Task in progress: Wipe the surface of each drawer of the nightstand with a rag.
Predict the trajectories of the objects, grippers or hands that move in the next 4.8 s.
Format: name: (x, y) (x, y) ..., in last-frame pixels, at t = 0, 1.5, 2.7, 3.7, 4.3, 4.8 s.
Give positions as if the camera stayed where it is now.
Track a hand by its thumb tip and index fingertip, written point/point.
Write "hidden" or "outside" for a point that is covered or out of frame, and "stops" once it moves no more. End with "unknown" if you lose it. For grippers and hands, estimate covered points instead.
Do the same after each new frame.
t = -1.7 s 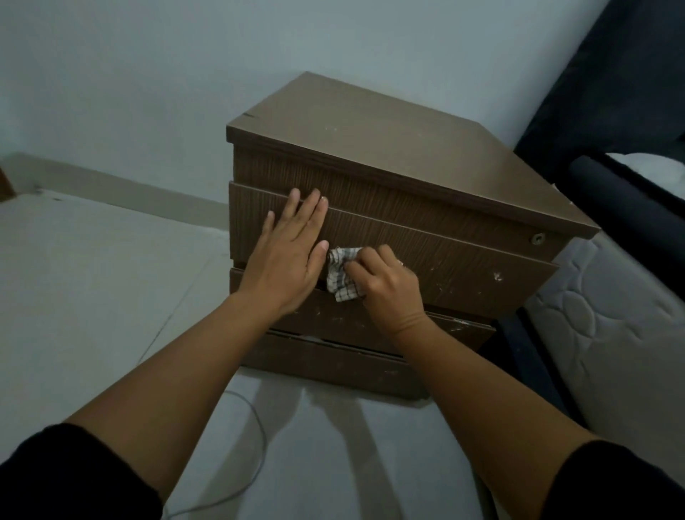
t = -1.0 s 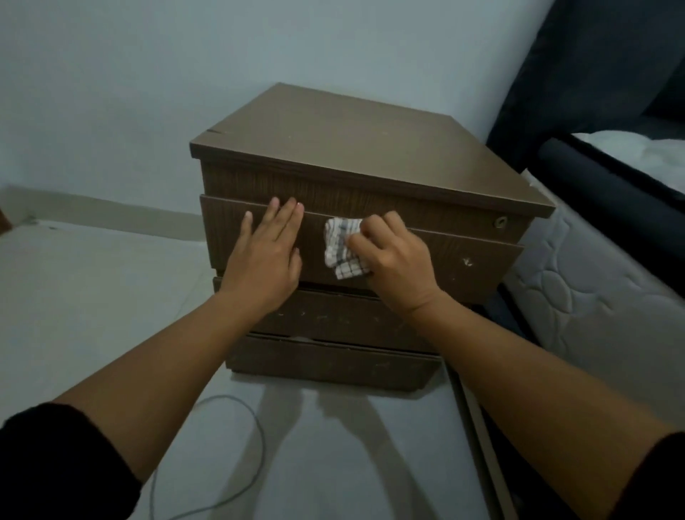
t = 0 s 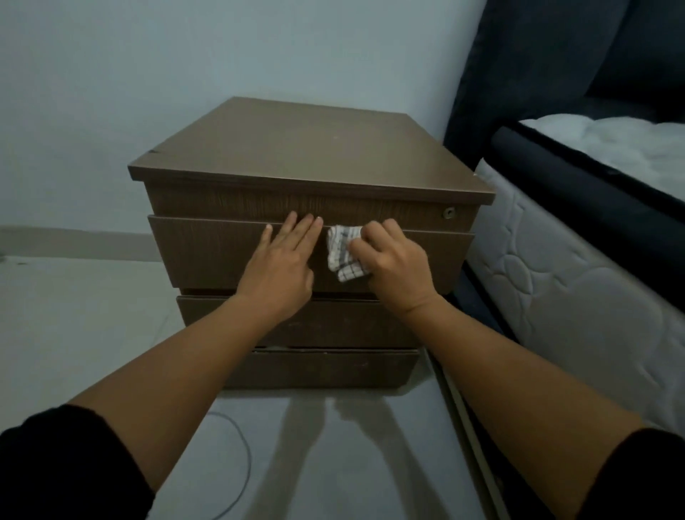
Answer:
checkered rag: (347, 253) (417, 285) (353, 342) (264, 297) (188, 328) (288, 330)
brown wooden drawer: (308, 323) (308, 323) (316, 324) (305, 347) (318, 352) (312, 352)
left hand: (313, 258)/(319, 205) (380, 268)/(386, 216) (305, 334)/(300, 288) (184, 354)/(167, 304) (159, 357)/(168, 303) (230, 350)/(233, 301)
right hand: (360, 256)/(362, 250) (435, 283)/(428, 275) (368, 347)/(358, 293) (268, 305)/(244, 289) (196, 315)/(184, 303) (299, 327)/(280, 303)

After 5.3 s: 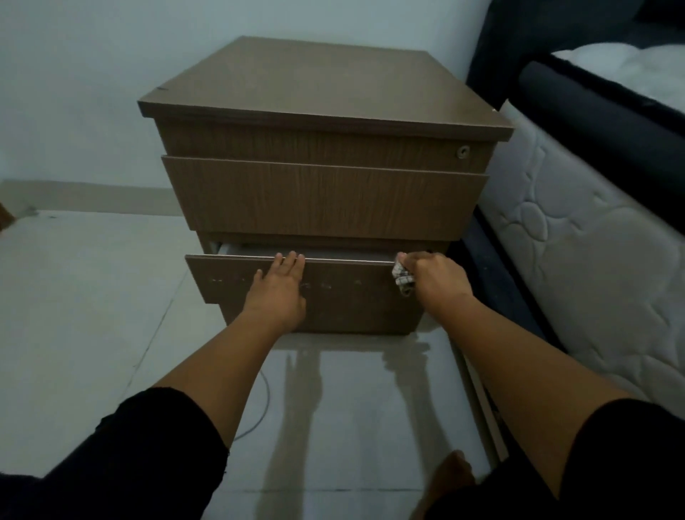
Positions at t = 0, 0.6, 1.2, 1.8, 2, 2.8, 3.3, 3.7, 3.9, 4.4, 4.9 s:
checkered rag: (404, 277) (427, 287) (416, 263) (270, 254) (222, 244) (228, 278) (239, 295) (263, 268) (262, 291) (265, 279) (298, 283)
brown wooden drawer: (321, 285) (327, 288) (324, 270) stops
left hand: (299, 292)/(299, 248) (312, 302)/(291, 257) (304, 288)/(289, 246) (198, 251)/(194, 243) (183, 234)/(200, 250) (190, 238)/(199, 247) (213, 237)/(211, 242) (231, 235)/(213, 241) (238, 236)/(216, 242) (255, 234)/(225, 254) (277, 236)/(244, 260)
right hand: (417, 276)/(401, 255) (436, 300)/(437, 290) (423, 278)/(424, 270) (291, 268)/(283, 234) (250, 260)/(237, 238) (226, 288)/(223, 280) (252, 305)/(241, 295) (269, 271)/(255, 257) (263, 292)/(249, 274) (279, 289)/(273, 274) (325, 308)/(317, 295)

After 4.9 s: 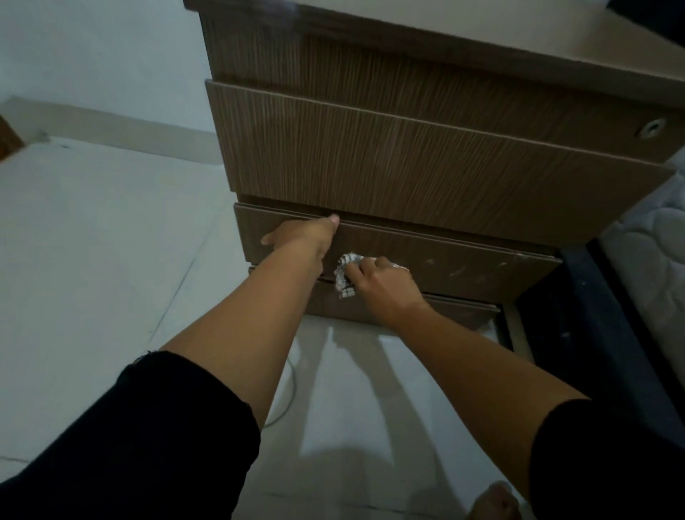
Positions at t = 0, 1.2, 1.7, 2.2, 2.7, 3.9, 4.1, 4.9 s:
checkered rag: (350, 272) (407, 279) (394, 300) (460, 277) (434, 309) (447, 316) (423, 325) (407, 334)
brown wooden drawer: (359, 307) (359, 307) (359, 307) (359, 307) (359, 307) (359, 307) (359, 307) (369, 321)
left hand: (334, 212)/(286, 234) (386, 219)/(346, 230) (384, 221)/(348, 230) (430, 226)/(368, 243) (419, 226)/(371, 232) (464, 236)/(373, 256) (417, 283)/(360, 269) (339, 320)/(337, 283)
right hand: (380, 307)/(372, 289) (424, 283)/(408, 259) (412, 303)/(396, 281) (480, 310)/(469, 287) (451, 308)/(436, 292) (466, 315)/(455, 300) (441, 327)/(425, 300) (417, 347)/(414, 317)

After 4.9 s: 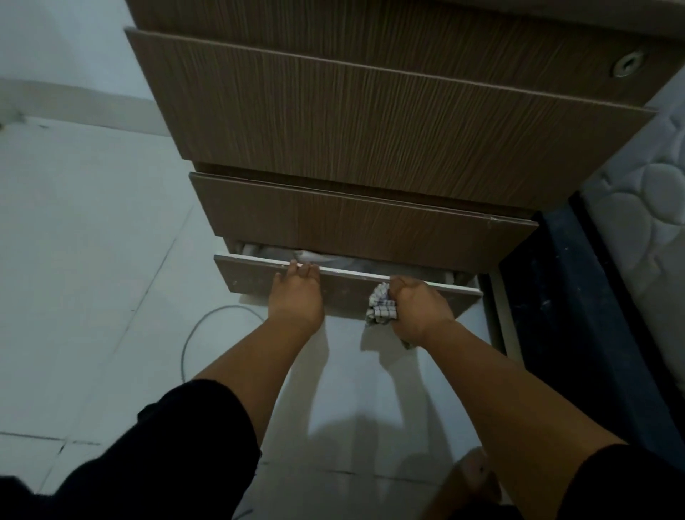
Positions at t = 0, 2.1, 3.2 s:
checkered rag: (382, 306) (446, 299) (439, 291)
brown wooden drawer: (345, 294) (365, 305) (361, 281)
left hand: (312, 294)/(311, 256) (332, 317)/(328, 271) (326, 306)/(323, 264)
right hand: (392, 318)/(390, 289) (456, 306)/(447, 284) (446, 296)/(450, 297)

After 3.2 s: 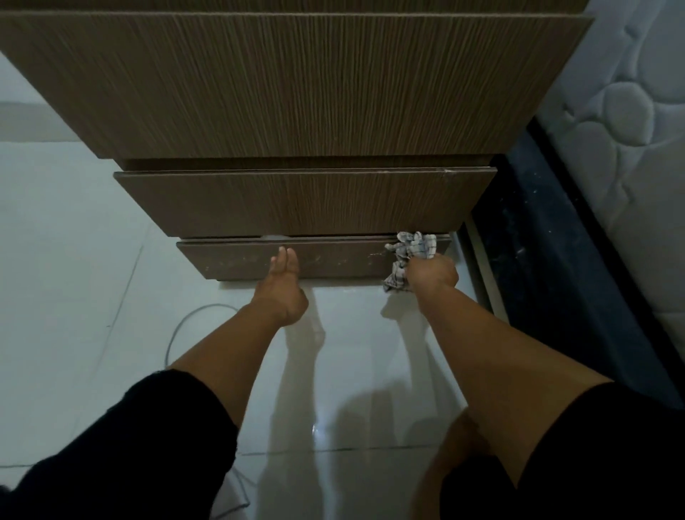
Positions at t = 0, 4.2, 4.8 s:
checkered rag: (410, 256) (335, 267) (338, 277)
left hand: (295, 290)/(287, 247) (288, 240)/(274, 246) (302, 245)/(296, 248)
right hand: (416, 261)/(423, 261) (325, 269)/(338, 262) (334, 273)/(345, 275)

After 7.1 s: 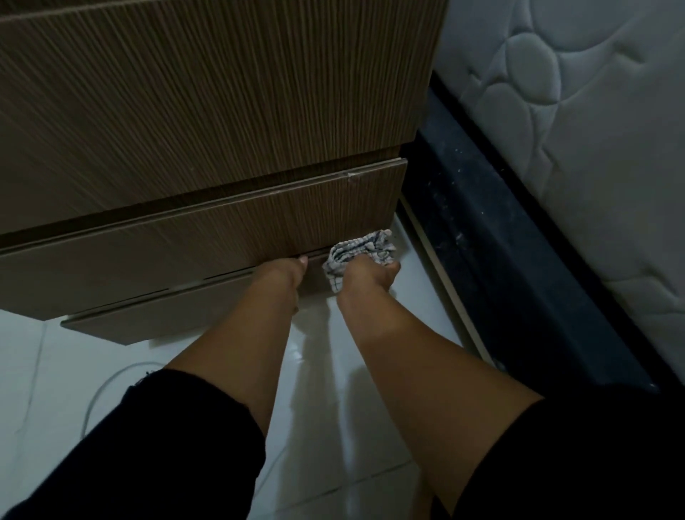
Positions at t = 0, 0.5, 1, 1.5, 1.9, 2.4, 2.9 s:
checkered rag: (358, 256) (356, 286) (354, 312) (275, 311) outside hidden hidden

